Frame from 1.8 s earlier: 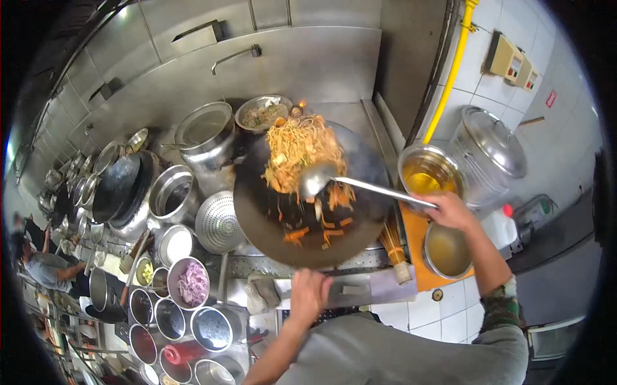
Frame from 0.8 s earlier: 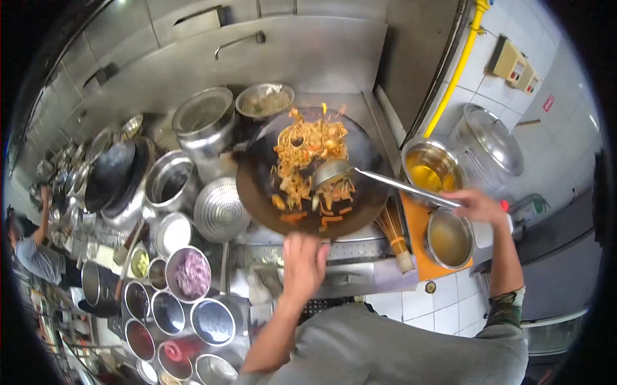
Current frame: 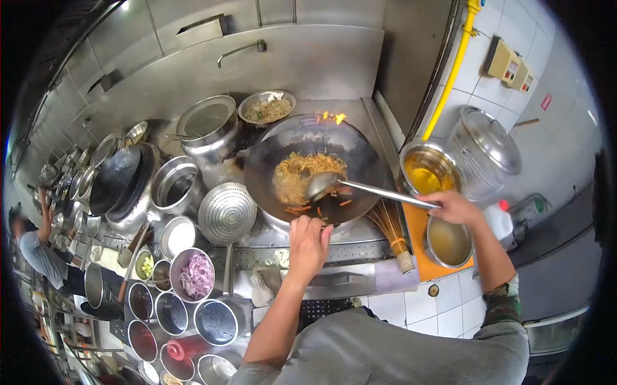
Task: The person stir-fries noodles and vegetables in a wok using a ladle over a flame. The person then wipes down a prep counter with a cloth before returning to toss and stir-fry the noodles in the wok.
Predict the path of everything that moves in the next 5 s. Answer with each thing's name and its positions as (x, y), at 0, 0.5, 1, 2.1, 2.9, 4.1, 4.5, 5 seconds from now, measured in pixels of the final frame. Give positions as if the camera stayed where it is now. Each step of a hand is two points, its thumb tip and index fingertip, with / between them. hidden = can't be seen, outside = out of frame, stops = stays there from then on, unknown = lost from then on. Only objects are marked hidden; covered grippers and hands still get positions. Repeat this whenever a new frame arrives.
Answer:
long-handled metal ladle: (367, 189) (402, 185) (379, 181) (374, 185) (346, 185) (369, 188) (380, 182) (361, 202)
left hand: (331, 232)/(323, 229) (324, 226)/(318, 223) (327, 227)/(319, 212) (330, 257)/(324, 254) (320, 237)/(311, 220) (332, 246)/(326, 243) (330, 247)/(326, 245) (326, 220)/(320, 218)
right hand: (430, 215)/(416, 199) (465, 208)/(450, 190) (434, 208)/(422, 191) (435, 225)/(424, 208) (412, 206)/(392, 189) (439, 221)/(422, 202) (435, 240)/(429, 216) (389, 265)/(393, 242)

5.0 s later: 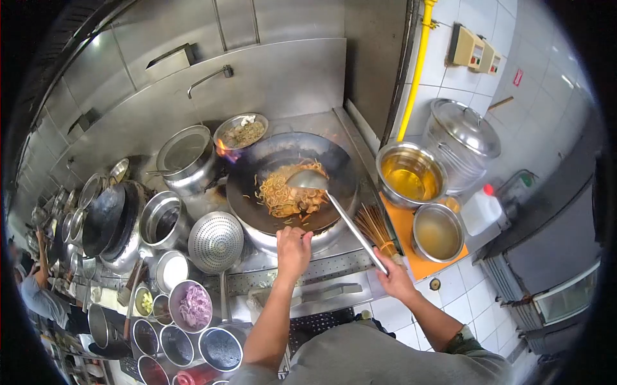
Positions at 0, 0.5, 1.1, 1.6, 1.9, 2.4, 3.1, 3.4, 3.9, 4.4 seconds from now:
black wok with noodles: (292, 184) (298, 181) (293, 183) (293, 185) (296, 187) (292, 190) (288, 192) (293, 204) (290, 200) (289, 183)
long-handled metal ladle: (342, 214) (436, 209) (349, 176) (345, 190) (342, 193) (339, 188) (342, 196) (345, 190) (347, 193) (343, 184)
left hand: (309, 236)/(304, 235) (307, 235)/(301, 235) (308, 236)/(302, 234) (312, 240)/(306, 239) (321, 252)/(316, 250) (319, 263)/(314, 261) (316, 244)/(309, 240) (322, 275)/(316, 272) (317, 270)/(312, 268) (314, 247)/(302, 231)
right hand: (380, 270)/(379, 247) (447, 253)/(449, 230) (372, 221)/(370, 199) (409, 230)/(397, 206) (408, 216)/(393, 199) (405, 210)/(388, 196) (413, 213)/(395, 198) (412, 209)/(396, 194) (414, 221)/(399, 203) (360, 216)/(360, 197)

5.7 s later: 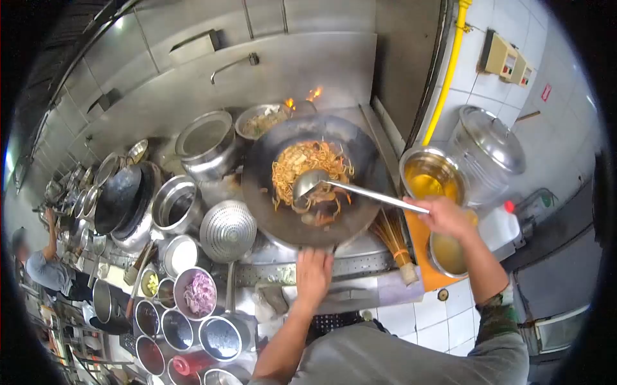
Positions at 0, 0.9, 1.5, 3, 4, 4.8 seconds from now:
black wok with noodles: (311, 181) (309, 178) (316, 176) (313, 205) (311, 180) (311, 180)
long-handled metal ladle: (359, 191) (382, 184) (364, 173) (371, 192) (370, 188) (362, 196)
left hand: (332, 262)/(327, 260) (328, 240)/(323, 233) (323, 251)/(311, 236) (332, 277)/(327, 274) (323, 250)/(314, 233) (326, 245)/(318, 232)
right hand: (427, 219)/(411, 203) (420, 233)/(414, 210) (398, 212)/(391, 190) (438, 224)/(424, 205) (389, 237)/(390, 211) (421, 239)/(409, 215)

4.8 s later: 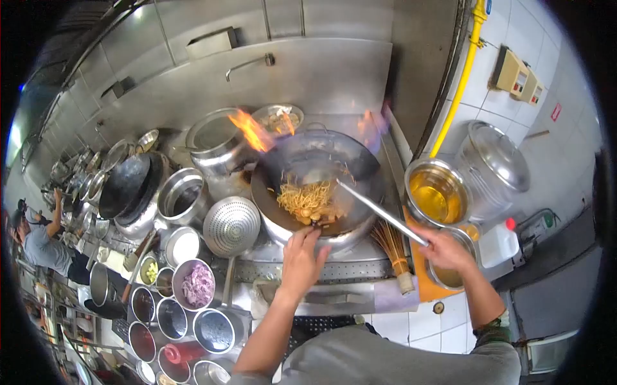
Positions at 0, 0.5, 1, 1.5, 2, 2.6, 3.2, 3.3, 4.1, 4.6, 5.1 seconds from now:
black wok with noodles: (316, 183) (321, 197) (318, 202) (317, 203) (319, 183) (319, 183) (321, 190) (321, 190) (312, 188) (311, 182) (315, 181)
long-handled metal ladle: (366, 202) (369, 199) (370, 201) (374, 199) (370, 195) (342, 197) (372, 210) (369, 203) (369, 200) (390, 194) (371, 197)
left hand: (327, 247)/(320, 234) (333, 280)/(330, 278) (333, 282)/(328, 280) (330, 279)/(327, 275) (328, 253)/(319, 234) (318, 253)/(309, 236) (334, 254)/(328, 254) (332, 274)/(326, 274) (329, 254)/(323, 251) (331, 243)/(326, 237) (310, 268)/(300, 251)
right hand: (420, 249)/(410, 224) (435, 237)/(423, 217) (435, 234)/(421, 216) (439, 242)/(426, 223) (382, 239)/(386, 217) (370, 233)/(364, 211) (439, 242)/(423, 220) (439, 241)/(425, 221) (432, 230)/(417, 212) (414, 249)/(415, 225) (391, 245)/(392, 223)

